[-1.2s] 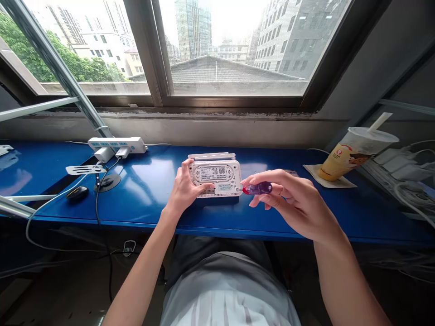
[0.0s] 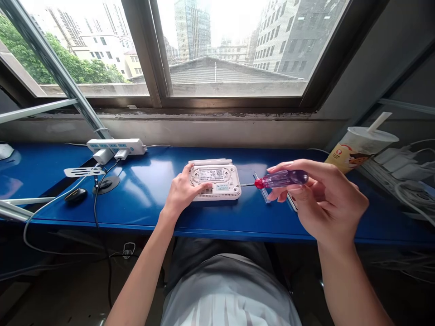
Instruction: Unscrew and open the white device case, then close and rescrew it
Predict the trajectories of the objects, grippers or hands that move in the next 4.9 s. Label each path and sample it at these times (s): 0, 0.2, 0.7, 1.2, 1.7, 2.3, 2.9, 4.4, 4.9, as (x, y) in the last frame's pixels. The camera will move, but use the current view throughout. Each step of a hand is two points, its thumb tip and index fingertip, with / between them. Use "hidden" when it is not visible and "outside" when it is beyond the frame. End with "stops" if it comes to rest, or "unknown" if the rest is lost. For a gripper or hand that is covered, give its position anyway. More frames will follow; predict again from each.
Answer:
purple screwdriver with red collar: hidden (275, 175) (284, 172) (267, 168) (253, 183) (249, 177) stops
smartphone: (293, 201) (293, 201) (293, 201) (293, 201) (293, 201) (293, 186) (298, 185) (303, 189) (303, 189)
left hand: (212, 182)/(195, 164) (212, 182)/(195, 165) (234, 182)/(231, 174) (242, 183)/(248, 188) (243, 183)/(246, 186) (242, 184)/(244, 189) (244, 183)/(245, 189) (211, 180)/(203, 169) (210, 194)/(201, 168)
right hand: (285, 185)/(285, 166) (289, 178)/(290, 163) (301, 172)/(302, 161) (270, 180)/(272, 170) (262, 203)/(254, 198) (285, 192)/(306, 178) (293, 191)/(312, 180) (232, 196)/(232, 181) (236, 201)/(230, 190)

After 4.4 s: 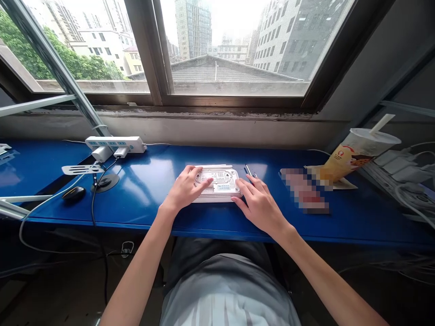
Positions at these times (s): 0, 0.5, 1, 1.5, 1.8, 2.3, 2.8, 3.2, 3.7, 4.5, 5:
white router case: (214, 183) (215, 183) (214, 180) (209, 179) (217, 183) (218, 182) (218, 180) (217, 177) (220, 174) (220, 172) (220, 171)
purple screwdriver with red collar: (248, 172) (248, 172) (248, 172) (248, 172) (248, 172) (248, 172) (248, 172) (253, 182) (252, 182) (282, 171) (263, 189)
left hand: (212, 179)/(204, 168) (210, 193)/(202, 167) (197, 173)/(185, 167) (203, 176)/(193, 161) (212, 180)/(203, 167) (205, 176)/(200, 183) (215, 175)/(209, 177) (214, 179)/(207, 177) (215, 179)/(209, 173) (214, 180)/(209, 168) (215, 179)/(210, 167)
right hand: (233, 196)/(233, 181) (237, 201)/(231, 190) (237, 195)/(231, 180) (232, 202)/(222, 192) (234, 202)/(229, 184) (241, 198)/(229, 184) (241, 197)/(231, 186) (254, 192)/(250, 184) (256, 189)/(253, 184) (277, 172)/(296, 155) (256, 189)/(262, 179)

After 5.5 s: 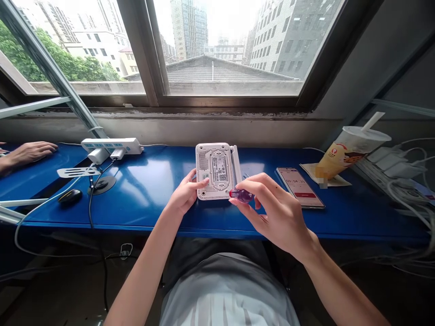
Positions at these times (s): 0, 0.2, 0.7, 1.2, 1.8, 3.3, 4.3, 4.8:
right hand: (235, 200)/(237, 194) (238, 202)/(232, 198) (238, 202)/(228, 197) (252, 198)/(237, 193) (248, 195)/(237, 190) (238, 203)/(237, 186) (233, 197)/(229, 185) (257, 186)/(250, 178)

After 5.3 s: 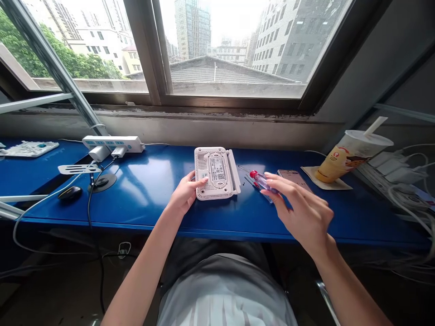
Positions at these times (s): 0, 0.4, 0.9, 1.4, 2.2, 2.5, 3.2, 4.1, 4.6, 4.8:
white router case: (215, 173) (216, 173) (216, 174) (216, 173) (216, 174) (216, 174) (208, 185) (216, 188) stops
purple screwdriver with red collar: (258, 178) (263, 190) (260, 187) (257, 187) (252, 177) stops
small blue screwdriver: (251, 182) (251, 182) (251, 182) (251, 182) (263, 187) (261, 185) (258, 177) stops
right hand: (265, 191)/(264, 184) (263, 202)/(260, 198) (261, 201)/(254, 198) (261, 204)/(251, 201) (264, 193)/(261, 182) (265, 191)/(261, 182) (228, 207)/(219, 198) (251, 189)/(244, 184) (245, 195)/(239, 194) (244, 196)/(237, 196)

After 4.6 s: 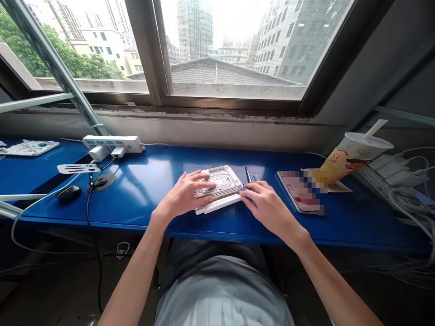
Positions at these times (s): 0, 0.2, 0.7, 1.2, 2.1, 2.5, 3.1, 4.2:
purple screwdriver with red collar: (248, 176) (248, 176) (248, 176) (248, 176) (251, 183) (262, 174) (268, 167) (266, 177)
left hand: (214, 197)/(216, 186) (218, 190)/(218, 180) (223, 195)/(220, 177) (226, 200)/(222, 178) (205, 204)/(210, 204) (204, 203)/(207, 213) (216, 200)/(204, 165) (215, 202)/(207, 167)
right hand: (244, 197)/(238, 195) (243, 198)/(236, 197) (240, 199)/(237, 199) (248, 193)/(247, 188) (255, 189)/(254, 186) (265, 174)/(264, 174) (269, 167)/(282, 154) (261, 172)/(264, 159)

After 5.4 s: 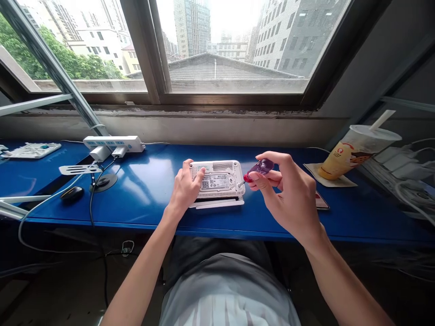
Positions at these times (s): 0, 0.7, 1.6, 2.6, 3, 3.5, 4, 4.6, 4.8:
right hand: (250, 174)/(256, 162) (255, 174)/(258, 159) (258, 174)/(253, 157) (264, 173)/(251, 164) (262, 174)/(255, 161) stops

